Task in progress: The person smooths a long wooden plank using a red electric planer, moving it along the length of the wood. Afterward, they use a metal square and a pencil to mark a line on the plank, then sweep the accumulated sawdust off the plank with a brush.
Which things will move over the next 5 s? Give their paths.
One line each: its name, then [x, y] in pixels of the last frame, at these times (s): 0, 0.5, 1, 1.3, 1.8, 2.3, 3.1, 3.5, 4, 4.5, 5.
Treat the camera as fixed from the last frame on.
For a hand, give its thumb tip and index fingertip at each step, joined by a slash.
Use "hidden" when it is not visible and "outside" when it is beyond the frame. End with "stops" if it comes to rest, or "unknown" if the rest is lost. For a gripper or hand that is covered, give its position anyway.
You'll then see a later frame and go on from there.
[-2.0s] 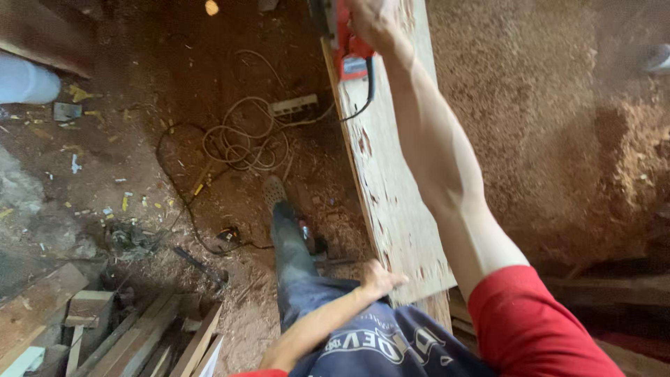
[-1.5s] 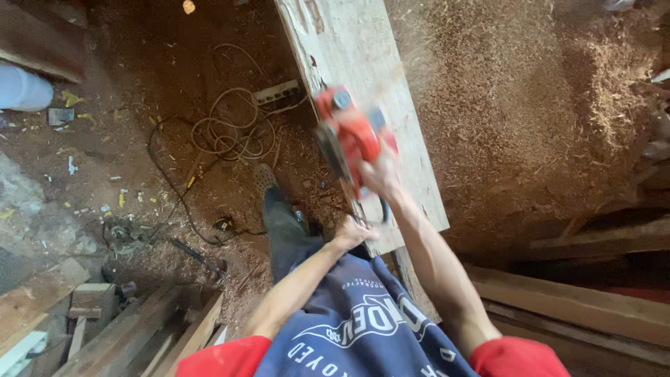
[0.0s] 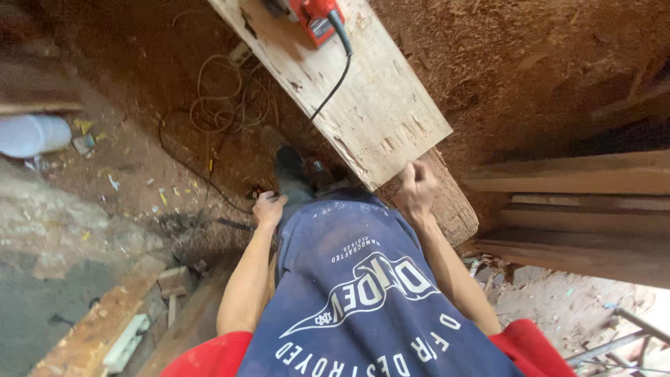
red electric planer: [312, 16] [312, 16] outside [418, 112] [398, 83] [363, 19] [471, 172] [461, 176] [450, 180] [446, 159] [446, 159]
left hand: [287, 196]/[273, 193] [276, 214]/[266, 215] [263, 203]/[252, 201] [281, 105]/[262, 97] [291, 62]/[251, 51] [292, 63]/[273, 67] [284, 67]/[266, 68] [292, 70]/[247, 50] [344, 125]/[323, 129] [312, 136]/[306, 129] [177, 136]/[183, 156]
right hand: [409, 162]/[405, 166] [357, 87]/[364, 75] outside [404, 122]/[427, 93] [395, 103]/[415, 67] [341, 4]/outside [453, 212]/[459, 187] [456, 211]/[464, 193] [449, 177]/[472, 147] [315, 17]/[330, 19] [314, 15]/[326, 21]

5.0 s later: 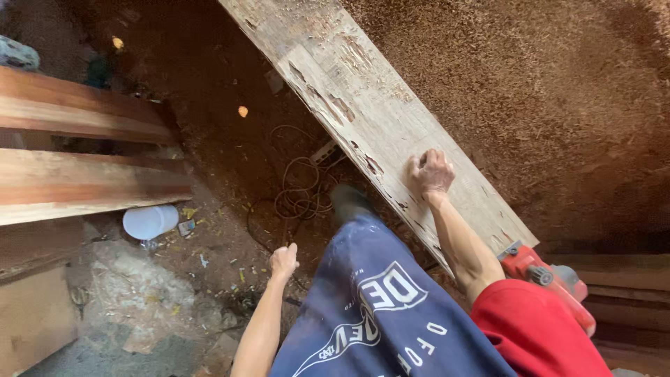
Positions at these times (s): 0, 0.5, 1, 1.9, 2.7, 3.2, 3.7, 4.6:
left hand: [295, 242]/[295, 257] [266, 257]/[261, 266] [165, 93]/[168, 110] outside outside outside outside outside
right hand: [415, 159]/[424, 162] [411, 142]/[432, 130] [260, 20]/outside outside outside outside outside outside

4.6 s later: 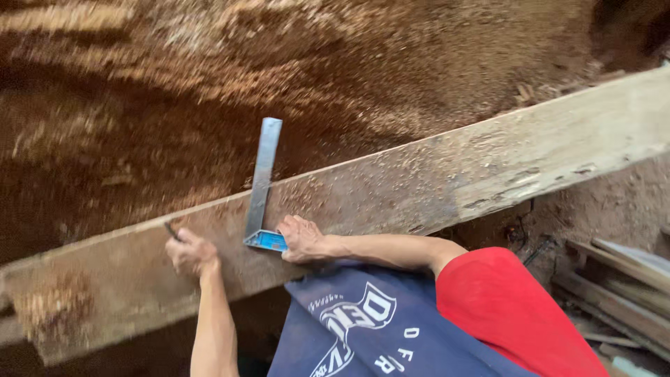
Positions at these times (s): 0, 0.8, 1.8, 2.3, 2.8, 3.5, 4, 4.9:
metal try square with blue handle: [260, 199] [474, 48] [159, 17] [311, 76] [115, 71] [213, 43] [285, 22] hidden
dark pencil: [173, 231] [162, 219] [167, 213] [174, 210] [174, 215] [168, 218] [176, 212] [145, 206]
left hand: [180, 230]/[177, 239] [164, 215]/[168, 222] [172, 210]/[171, 220] [171, 211]/[169, 220] [177, 212]/[174, 225] [173, 218]/[175, 225] [177, 212]/[175, 223] [147, 212]/[135, 219]
right hand: [286, 250]/[280, 232] [449, 77]/[460, 77] [153, 9]/[139, 5] [303, 88]/[305, 92] [114, 71]/[106, 68] outside [264, 45]/[260, 42] [160, 55]/[159, 36]

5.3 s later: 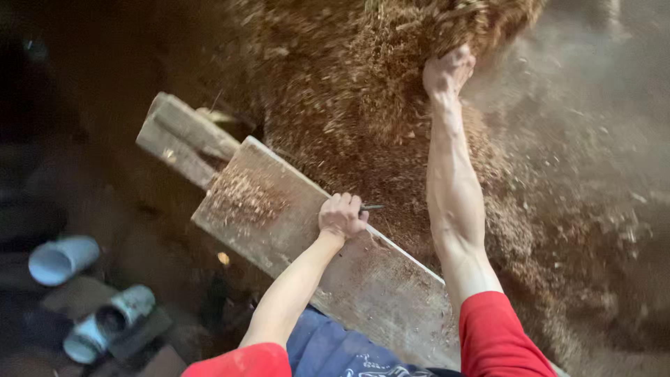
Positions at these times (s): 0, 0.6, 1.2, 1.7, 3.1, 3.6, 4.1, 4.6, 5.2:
metal try square with blue handle: hidden [481, 102] [521, 160] [355, 72] [386, 7] [479, 100] [367, 17] [448, 82] [362, 51]
right hand: [443, 59]/[443, 56] [475, 106]/[477, 96] [471, 180]/[486, 173] [359, 82]/[363, 75] [396, 25]/[389, 3] [468, 93]/[466, 91] [364, 20]/[357, 11] [444, 76]/[441, 69] [363, 52]/[359, 41]

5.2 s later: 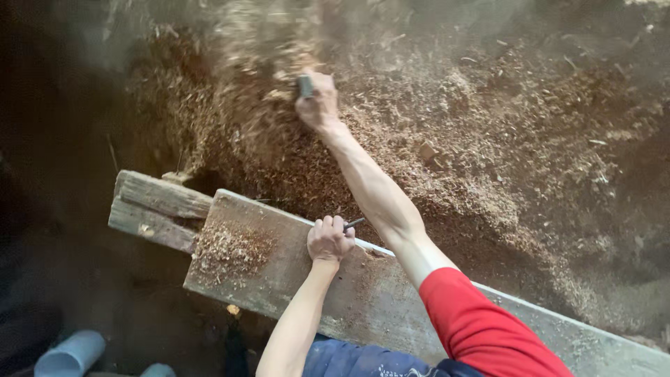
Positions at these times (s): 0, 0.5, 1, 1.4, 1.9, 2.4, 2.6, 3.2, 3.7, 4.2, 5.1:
metal try square with blue handle: [305, 83] [465, 163] [333, 129] [365, 143] [247, 107] [386, 46] [335, 64] [415, 90] [442, 179] [612, 174] [650, 161]
dark pencil: [354, 223] [352, 223] [349, 224] [350, 224] [352, 224] [354, 224] [354, 223] [348, 221] [338, 217] [474, 269] [465, 263]
left hand: [346, 227]/[338, 228] [346, 225]/[337, 226] [346, 227]/[337, 226] [346, 225]/[337, 226] [343, 226]/[337, 227] [347, 227]/[338, 228] [347, 226]/[339, 226] [347, 224]/[338, 226] [339, 221]/[330, 219] [474, 270]/[467, 267] [466, 266]/[459, 266]
right hand: [306, 83]/[299, 75] [458, 154]/[457, 152] [340, 129]/[335, 129] [354, 133]/[351, 128] [253, 112]/[245, 98] [362, 72]/[357, 67] [333, 59]/[328, 59] [411, 118]/[414, 110] [454, 208]/[450, 206] [621, 190]/[615, 183] [650, 163]/[651, 157]

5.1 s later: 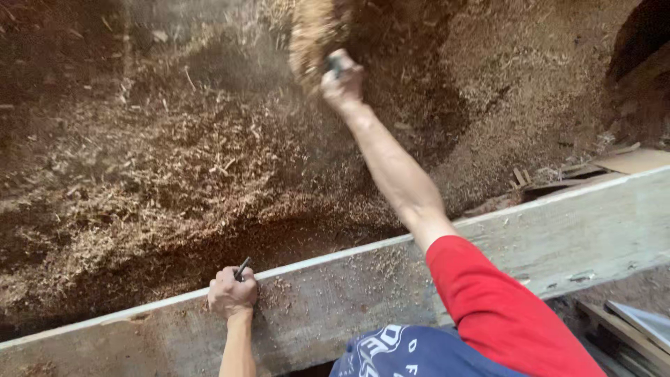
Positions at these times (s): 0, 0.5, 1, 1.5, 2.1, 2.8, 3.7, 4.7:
metal try square with blue handle: [334, 63] [358, 34] [246, 109] [310, 37] [230, 104] [219, 101] [142, 149] outside
dark pencil: [242, 268] [241, 270] [243, 271] [245, 270] [244, 269] [242, 266] [251, 268] [176, 285]
left hand: [242, 271]/[238, 274] [242, 270]/[238, 273] [242, 271]/[236, 275] [240, 270]/[236, 275] [243, 271]/[238, 275] [242, 270]/[236, 274] [248, 268]/[241, 273] [181, 281]/[177, 285]
right hand: [337, 64]/[330, 60] [351, 60]/[345, 54] [248, 107]/[245, 110] [312, 44]/[305, 42] [275, 138]/[270, 141] [244, 116]/[238, 115] [150, 145]/[145, 149] outside

